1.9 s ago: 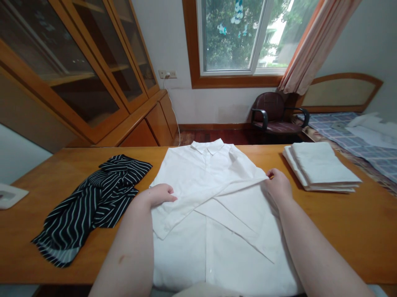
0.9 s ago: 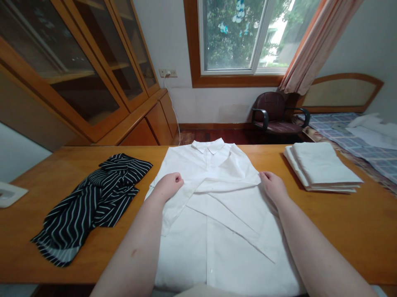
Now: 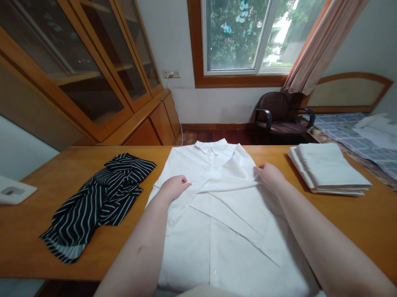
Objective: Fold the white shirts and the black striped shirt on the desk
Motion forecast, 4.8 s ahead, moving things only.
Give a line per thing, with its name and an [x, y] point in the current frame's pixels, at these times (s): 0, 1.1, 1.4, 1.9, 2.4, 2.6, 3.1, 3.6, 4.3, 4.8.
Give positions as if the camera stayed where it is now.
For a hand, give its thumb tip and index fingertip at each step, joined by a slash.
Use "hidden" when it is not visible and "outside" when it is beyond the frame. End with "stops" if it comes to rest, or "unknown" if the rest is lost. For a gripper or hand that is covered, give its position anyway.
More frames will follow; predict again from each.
left hand: [190, 184]/[185, 186] [191, 184]/[186, 187] [190, 184]/[186, 187] [190, 184]/[186, 187] [190, 183]/[186, 186] [190, 183]/[186, 187] [190, 182]/[186, 187] [187, 182]/[185, 185] [171, 199]/[167, 199] [199, 188]/[199, 178]
right hand: [254, 168]/[258, 170] [238, 156]/[238, 149] [240, 154]/[244, 148] [253, 150]/[253, 153] [250, 150]/[247, 149] [249, 149]/[250, 149] [253, 150]/[253, 151] [250, 150]/[248, 151] [247, 154]/[248, 149] [247, 154]/[248, 148]

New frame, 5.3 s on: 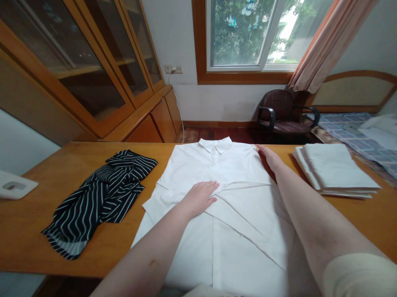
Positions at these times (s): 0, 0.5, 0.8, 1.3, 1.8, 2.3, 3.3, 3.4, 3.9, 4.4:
left hand: [216, 199]/[221, 185] [214, 196]/[222, 187] [210, 193]/[214, 192] [212, 193]/[216, 194] [215, 206]/[218, 205] [205, 210]/[219, 205] [206, 199]/[219, 195] [197, 200]/[210, 193] [179, 208]/[190, 203] [186, 217]/[186, 216]
right hand: [259, 149]/[256, 146] [257, 170]/[259, 164] [260, 183]/[262, 182] [273, 184]/[270, 183] [279, 186]/[276, 184] [270, 176]/[274, 180] [272, 170]/[276, 174] stops

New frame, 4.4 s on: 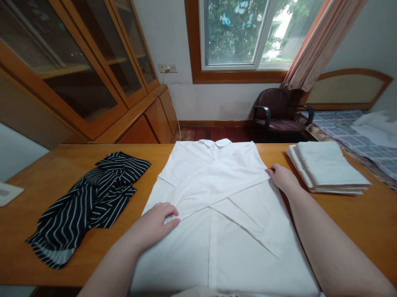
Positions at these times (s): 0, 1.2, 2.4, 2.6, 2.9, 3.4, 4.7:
left hand: [178, 219]/[178, 219] [172, 192]/[163, 201] [183, 207]/[180, 206] [180, 206]/[181, 205] [177, 206]/[178, 207] [176, 207]/[178, 208] [192, 199]/[191, 182]
right hand: [266, 169]/[270, 173] [267, 168]/[271, 175] [265, 168]/[270, 175] [266, 168]/[271, 175] [250, 169]/[253, 172] [194, 198]/[190, 191] [219, 187]/[215, 182]

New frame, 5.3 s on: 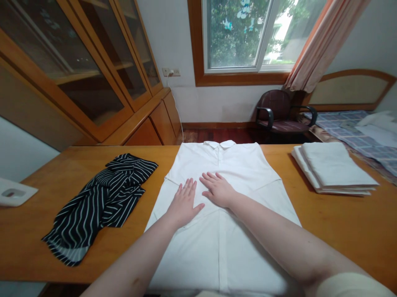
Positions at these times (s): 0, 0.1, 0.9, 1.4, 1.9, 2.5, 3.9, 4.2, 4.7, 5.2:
left hand: [203, 203]/[198, 183] [203, 203]/[197, 182] [207, 219]/[212, 205] [205, 216]/[204, 221] [205, 216]/[206, 218] [200, 209]/[204, 200] [188, 219]/[185, 203] [207, 189]/[207, 175] [199, 186]/[200, 174] [199, 187]/[200, 174]
right hand: [203, 193]/[199, 178] [207, 190]/[205, 175] [261, 167]/[257, 164] [268, 166]/[266, 160] [254, 173]/[252, 163] [255, 170]/[257, 161] [244, 178]/[249, 168] [233, 177]/[235, 164] [251, 157]/[258, 149] [251, 155]/[253, 149]

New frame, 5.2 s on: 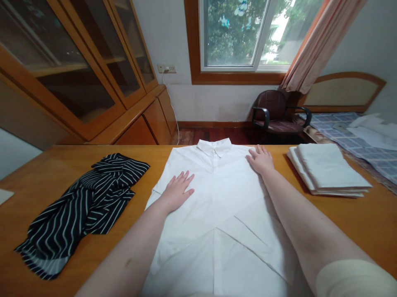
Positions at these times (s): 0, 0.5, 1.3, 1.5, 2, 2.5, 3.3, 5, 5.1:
white collared shirt: [217, 218] [217, 218] [219, 219] [218, 218] [217, 216] [217, 215] [218, 214] [220, 229] [221, 228]
left hand: [193, 189]/[194, 176] [191, 191]/[193, 177] [211, 202]/[212, 184] [201, 189]/[194, 174] [178, 160]/[165, 154] [172, 156]/[167, 151] [174, 154]/[172, 150] [166, 201]/[167, 189] [168, 200]/[168, 190]
right hand: [247, 156]/[249, 150] [252, 152]/[258, 148] [231, 171]/[233, 160] [239, 164]/[243, 155] [239, 162]/[243, 155] [255, 157]/[259, 153] [262, 151]/[258, 152] [275, 201]/[268, 202] [273, 197]/[266, 199]

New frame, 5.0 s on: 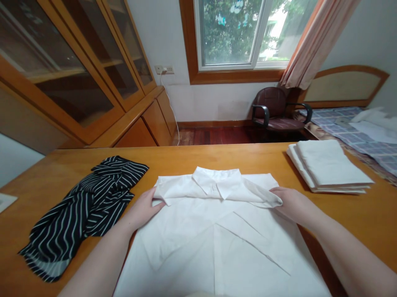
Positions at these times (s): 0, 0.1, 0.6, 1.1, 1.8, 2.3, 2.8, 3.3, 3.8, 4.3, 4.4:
white collared shirt: [219, 229] [220, 228] [219, 213] [219, 212] [219, 215] stops
left hand: [165, 203]/[166, 190] [167, 201]/[167, 192] [176, 172]/[173, 168] [175, 170]/[172, 161] [164, 178]/[170, 177] [165, 175]/[171, 172] [166, 183]/[167, 184] [163, 172]/[162, 173] [157, 172]/[157, 176] [167, 176]/[163, 176] [168, 175]/[164, 174]
right hand: [274, 200]/[267, 201] [272, 196]/[266, 198] [258, 170]/[253, 166] [255, 172]/[256, 157] [267, 167]/[264, 165] [270, 167]/[264, 163] [272, 169]/[267, 167] [272, 160]/[271, 163] [269, 164]/[272, 164] [269, 166]/[272, 171] [270, 163]/[271, 169]

